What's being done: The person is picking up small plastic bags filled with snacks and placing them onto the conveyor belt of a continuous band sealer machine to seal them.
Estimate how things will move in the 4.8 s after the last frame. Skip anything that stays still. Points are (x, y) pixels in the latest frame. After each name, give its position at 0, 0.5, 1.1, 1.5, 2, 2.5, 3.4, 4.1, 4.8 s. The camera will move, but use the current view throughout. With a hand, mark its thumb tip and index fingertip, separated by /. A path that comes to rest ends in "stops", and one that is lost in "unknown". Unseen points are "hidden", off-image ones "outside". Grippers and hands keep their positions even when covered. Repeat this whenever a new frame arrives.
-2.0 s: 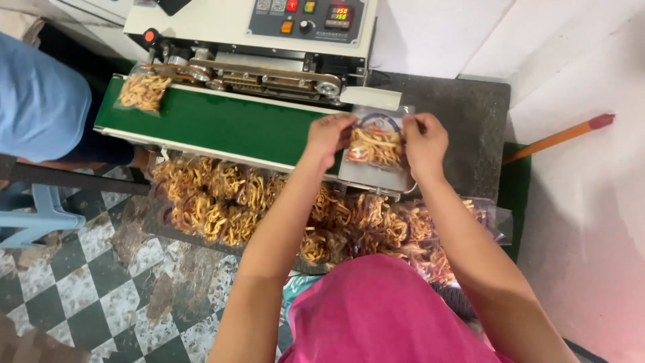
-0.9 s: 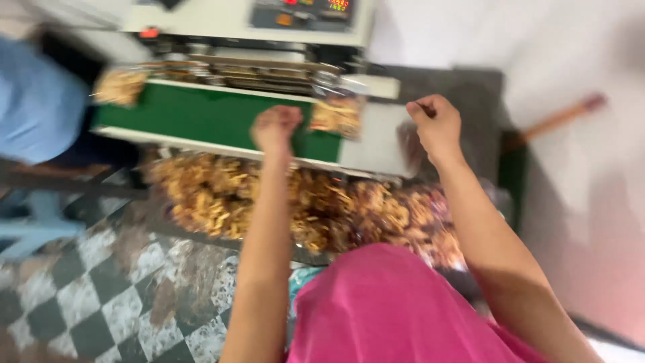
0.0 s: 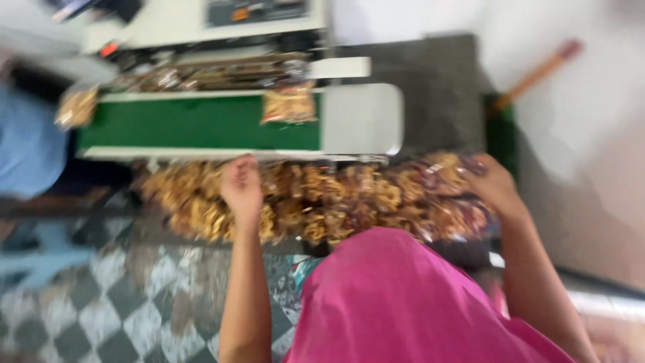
clear bag of snack sticks: (193, 219) (193, 219) (193, 219) (190, 208) (194, 206) (172, 201) (376, 195) (350, 215) (350, 215)
left hand: (249, 167)/(251, 160) (171, 208)/(161, 209) (188, 181)/(152, 165) (191, 185)/(166, 178) (166, 189)/(172, 191) (139, 190)/(140, 191) (358, 184)/(357, 178) (256, 188)/(255, 177) (156, 205)/(148, 200)
right hand: (454, 170)/(467, 160) (480, 155)/(495, 156) (513, 164)/(521, 164) (519, 169)/(516, 181) (514, 169)/(508, 181) (514, 169)/(512, 176) (369, 202)/(373, 174) (417, 195)/(413, 164) (385, 233)/(373, 216)

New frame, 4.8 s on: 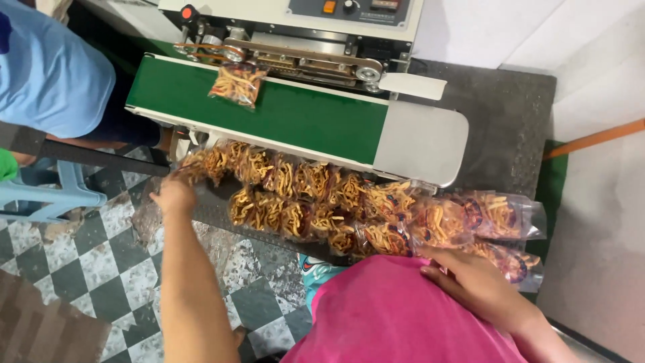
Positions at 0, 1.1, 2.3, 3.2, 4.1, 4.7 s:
clear bag of snack sticks: (385, 238) (382, 247) (397, 270) (402, 262) (408, 265) (423, 158)
clear bag of snack sticks: (192, 167) (359, 199) stops
left hand: (184, 189)/(176, 182) (370, 198)/(368, 190) (390, 262)/(402, 221) (412, 244)/(407, 225) (397, 216)/(394, 222) (398, 126)/(393, 126)
right hand: (427, 271)/(414, 249) (399, 257)/(406, 251) (450, 256)/(428, 238) (439, 247)/(415, 235) (424, 238)/(445, 246) (440, 128)/(445, 127)

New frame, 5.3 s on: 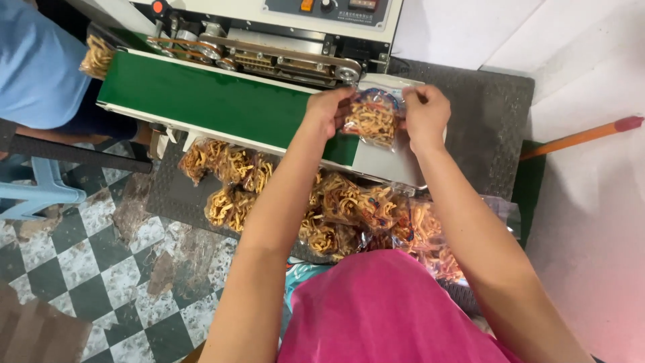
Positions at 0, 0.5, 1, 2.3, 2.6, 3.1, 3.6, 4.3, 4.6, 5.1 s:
clear bag of snack sticks: (372, 116) (361, 111) (196, 87) stops
clear bag of snack sticks: (353, 240) (353, 240) (353, 240) (391, 272) (396, 280) (401, 259) (397, 154) (381, 115) (372, 113) (304, 109)
left hand: (356, 88)/(353, 93) (342, 84)/(339, 88) (355, 241)/(326, 209) (384, 238)/(385, 230) (386, 229)/(387, 230) (372, 197)/(376, 210) (373, 115)/(370, 120) (352, 89)/(351, 93) (335, 85)/(334, 86) (383, 229)/(372, 208)
right hand: (407, 90)/(407, 93) (401, 86)/(409, 90) (397, 83)/(412, 90) (381, 245)/(380, 228) (395, 236)/(396, 228) (425, 207)/(422, 218) (426, 121)/(429, 124) (408, 90)/(411, 93) stops

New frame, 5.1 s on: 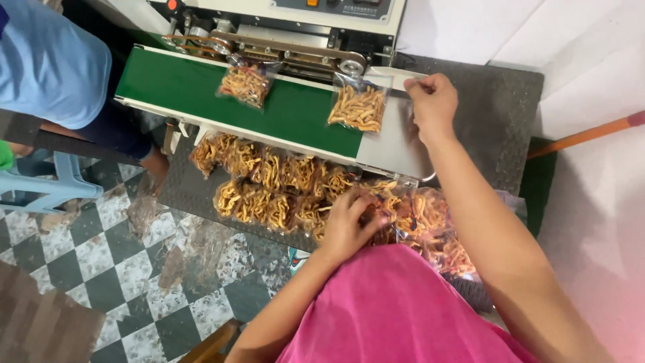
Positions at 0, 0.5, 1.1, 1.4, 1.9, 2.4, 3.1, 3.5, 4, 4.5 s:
clear bag of snack sticks: (380, 205) (381, 231) (404, 247) (405, 249) (396, 261) (403, 247) (400, 121) (388, 105) (381, 106) (325, 91)
left hand: (386, 221)/(374, 200) (363, 213)/(362, 206) (410, 300)/(397, 209) (411, 252)/(398, 216) (385, 215)/(383, 230) (382, 194)/(378, 204) (374, 95)/(371, 99) (357, 82)/(352, 89) (328, 91)/(331, 89) (413, 206)/(423, 208)
right hand: (410, 82)/(416, 87) (414, 280)/(421, 194) (398, 293)/(410, 215) (405, 228)/(405, 222) (404, 233)/(401, 234) (431, 201)/(427, 209) (427, 98)/(425, 102) (410, 86)/(416, 90) (402, 79)/(419, 93) (425, 233)/(432, 216)

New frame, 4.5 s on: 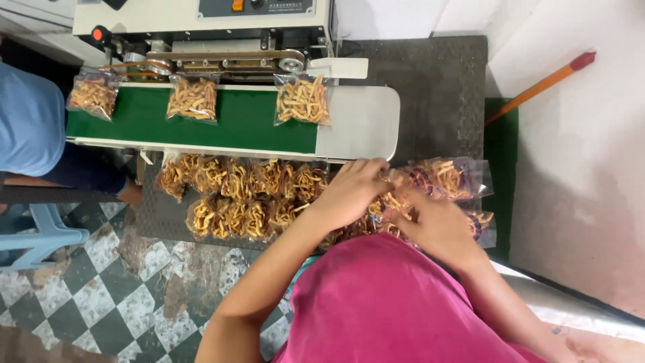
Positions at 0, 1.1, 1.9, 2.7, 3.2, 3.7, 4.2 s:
clear bag of snack sticks: (393, 197) (372, 234) (357, 151) (318, 98) (277, 101) stops
left hand: (378, 190)/(388, 189) (374, 219)/(373, 212) (336, 129)/(335, 131) (299, 79)/(297, 84) (284, 118)/(305, 113) (215, 181)/(224, 150) (167, 189)/(168, 188)
right hand: (392, 214)/(398, 195) (375, 215)/(380, 197) (384, 121)/(384, 123) (349, 72)/(356, 74) (346, 67)/(357, 77) (370, 121)/(389, 99) (445, 175)/(457, 161)

